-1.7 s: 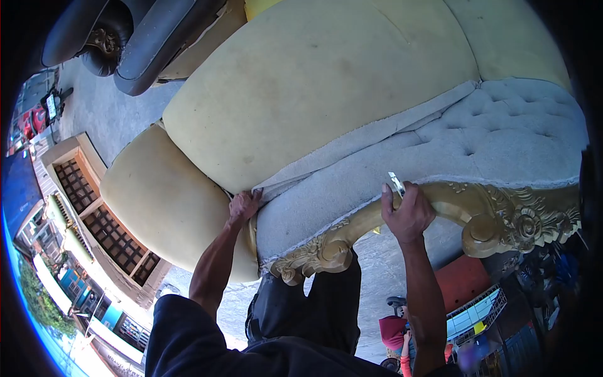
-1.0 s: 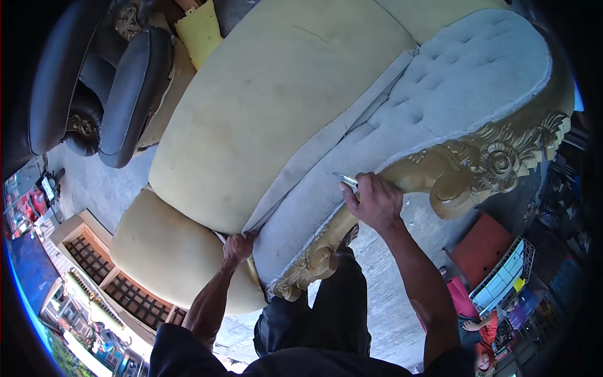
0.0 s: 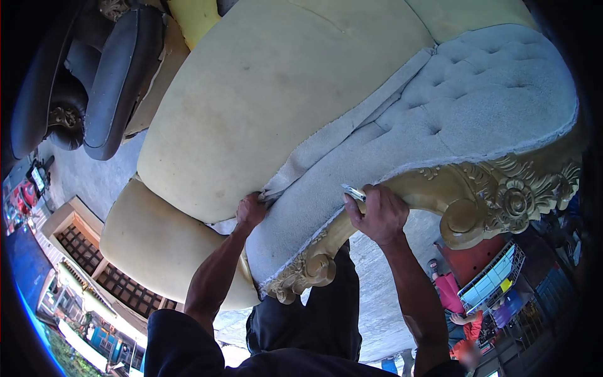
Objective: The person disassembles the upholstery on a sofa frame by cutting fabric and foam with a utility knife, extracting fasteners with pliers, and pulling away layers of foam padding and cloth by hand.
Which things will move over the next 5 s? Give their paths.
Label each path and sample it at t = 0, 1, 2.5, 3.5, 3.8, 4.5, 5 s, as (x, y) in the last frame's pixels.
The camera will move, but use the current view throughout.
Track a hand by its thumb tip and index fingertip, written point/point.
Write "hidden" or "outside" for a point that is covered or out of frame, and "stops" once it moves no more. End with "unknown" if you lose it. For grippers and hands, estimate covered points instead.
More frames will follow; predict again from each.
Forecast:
utility knife: (354, 192) (341, 202) (470, 213) (554, 167) (538, 135) (559, 147) (553, 182)
long grey fabric strip: (347, 124) (352, 119) (372, 96) (381, 92) (388, 92) (388, 103) (402, 94)
left hand: (262, 199)/(261, 190) (284, 196)/(283, 199) (336, 150)/(314, 164) (347, 134)/(338, 144) (355, 147)/(339, 151) (358, 112)/(353, 123) (369, 122)/(368, 146)
right hand: (349, 189)/(368, 183) (347, 199)/(366, 193) (550, 208)/(560, 204) unknown

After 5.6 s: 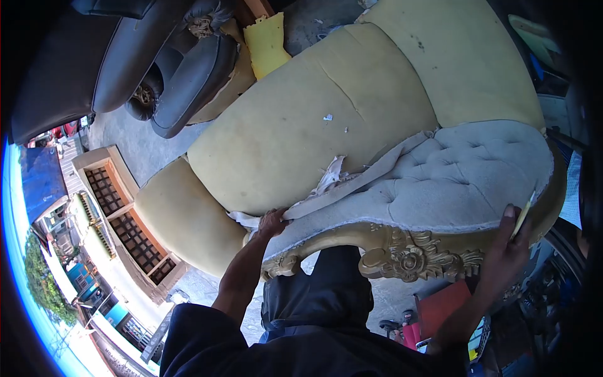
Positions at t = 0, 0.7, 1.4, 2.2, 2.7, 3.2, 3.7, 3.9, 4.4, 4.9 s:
utility knife: (523, 216) (347, 136) stops
long grey fabric strip: (353, 184) (340, 184) (318, 193) (304, 178) (305, 168) (300, 179) (310, 177) (294, 185) (317, 187) (302, 241)
left hand: (292, 221)/(286, 207) (264, 221)/(266, 220) (235, 225)/(235, 220) (221, 191)/(222, 194) (225, 197)/(223, 178) (208, 196)/(212, 190) (227, 208)/(230, 201) (210, 203)/(208, 186) (212, 210)/(212, 199) (211, 207)/(213, 200)
right hand: (521, 212)/(523, 210) (261, 238)/(268, 227) (260, 225)/(270, 216) (259, 226)/(271, 220) (220, 226)/(229, 218) (233, 227)/(240, 226) (235, 224)/(237, 220) (217, 227)/(219, 219) (225, 211)/(230, 210) (218, 283)/(234, 288)

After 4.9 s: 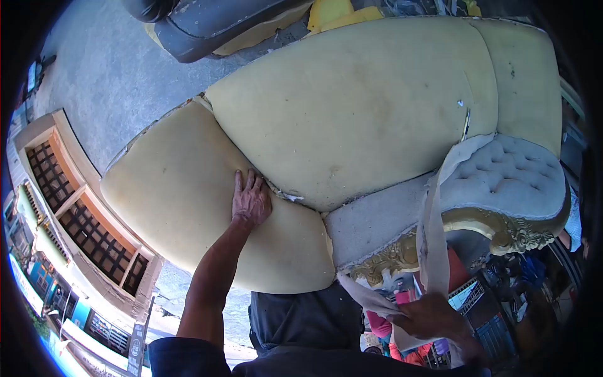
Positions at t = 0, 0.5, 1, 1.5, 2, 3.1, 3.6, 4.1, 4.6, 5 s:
long grey fabric strip: (432, 231) (450, 115) stops
torn pale fabric scrap: hidden hidden hidden hidden hidden hidden (291, 213) (499, 77) (334, 145) (334, 145)
yellow foam armrest padding: (207, 198) (207, 198) (201, 195) (204, 193) (213, 192) (191, 192) (189, 190) (191, 187) (192, 188) (198, 188)
left hand: (266, 189)/(264, 177) (277, 213)/(272, 209) (280, 213)/(276, 209) (286, 218)/(280, 207) (270, 220)/(282, 213) (240, 256)/(246, 247) (240, 254)/(245, 245) (241, 250)/(248, 238) (249, 251)/(246, 240) (248, 248)/(248, 239)
right hand: (391, 318)/(398, 312) (304, 188)/(304, 185) (287, 202)/(290, 204) (291, 218)/(297, 207) (271, 264)/(275, 246) (283, 205)/(286, 198) (299, 234)/(307, 242) (451, 170)/(500, 148) (302, 217)/(299, 204) (321, 194)/(316, 189)

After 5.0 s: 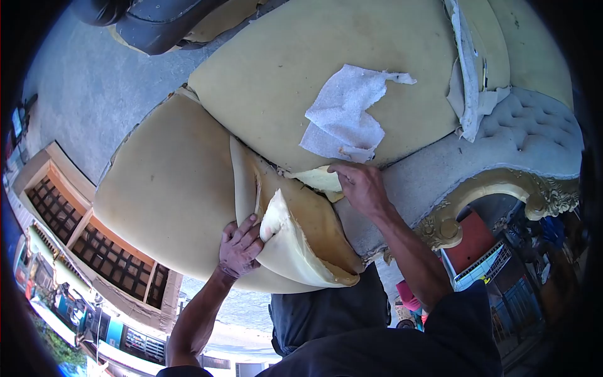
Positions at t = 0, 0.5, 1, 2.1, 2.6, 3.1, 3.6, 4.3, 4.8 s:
yellow foam armrest padding: (198, 188) (222, 194) (227, 197) (216, 193) (213, 194) (209, 196) (209, 196) (206, 194) (203, 195)
left hand: (264, 246)/(263, 237) (317, 224)/(322, 198) (318, 209)/(318, 195) (305, 200)/(310, 194) (304, 169)/(304, 170) (302, 176)/(307, 174) (302, 187)/(304, 188) (291, 196)/(295, 177) (291, 176)/(284, 172)
right hand: (340, 172)/(334, 166) (340, 152)/(335, 151) (346, 160)/(344, 148) (320, 206)/(322, 200) (312, 204)/(314, 205) (303, 187)/(303, 190) (310, 206)/(308, 200) (310, 199)/(313, 182) (297, 188)/(296, 187)

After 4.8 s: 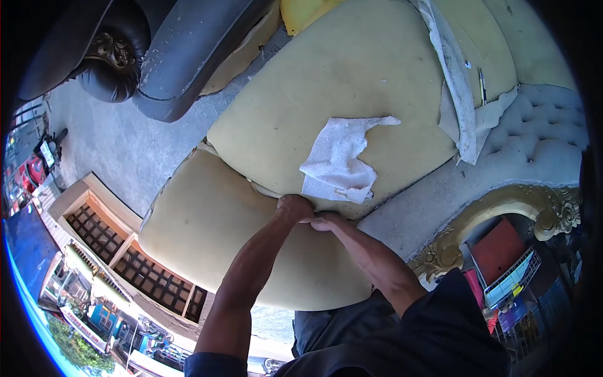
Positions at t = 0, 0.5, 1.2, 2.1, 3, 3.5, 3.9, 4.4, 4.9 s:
yellow foam armrest padding: (231, 231) (231, 231) (224, 226) (238, 233) (240, 230) stops
left hand: (304, 213)/(299, 209) (292, 175)/(285, 169) (292, 179)/(283, 173) (349, 236)/(349, 229) (340, 239)/(339, 235) (338, 236)/(338, 235) (339, 231)/(338, 230) (332, 254)/(343, 246) (335, 254)/(338, 251)
right hand: (313, 221)/(313, 220) (281, 209)/(281, 194) (262, 196)/(262, 184) (368, 189)/(367, 177) (357, 226)/(357, 225) (352, 233)/(350, 232) (356, 241)/(357, 235) (331, 265)/(335, 261) (350, 252)/(351, 249)

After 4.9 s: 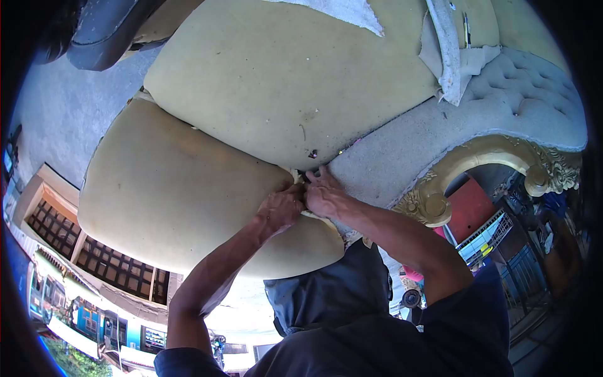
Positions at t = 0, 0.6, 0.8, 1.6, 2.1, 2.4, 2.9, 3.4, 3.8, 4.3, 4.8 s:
yellow foam armrest padding: (188, 188) (179, 189) (181, 190) (177, 187) (182, 190) (174, 189) (168, 190) (173, 194) (173, 202) stops
left hand: (297, 207)/(300, 204) (293, 209)/(297, 205) (294, 208)/(300, 205) (294, 203)/(300, 200) (293, 204)/(298, 203) (291, 199)/(294, 200) (294, 200)/(300, 199) (318, 167)/(319, 171) (319, 170)/(317, 167) (319, 160)/(316, 162) (294, 134)/(294, 138)
right hand: (315, 205)/(315, 201) (315, 197)/(313, 194) (317, 197)/(314, 193) (314, 195)/(314, 187) (308, 183)/(309, 176) (307, 180)/(309, 178) (324, 191)/(333, 188) (314, 188)/(327, 181) (322, 186)/(327, 189) (309, 175)/(314, 177) (280, 146)/(289, 147)

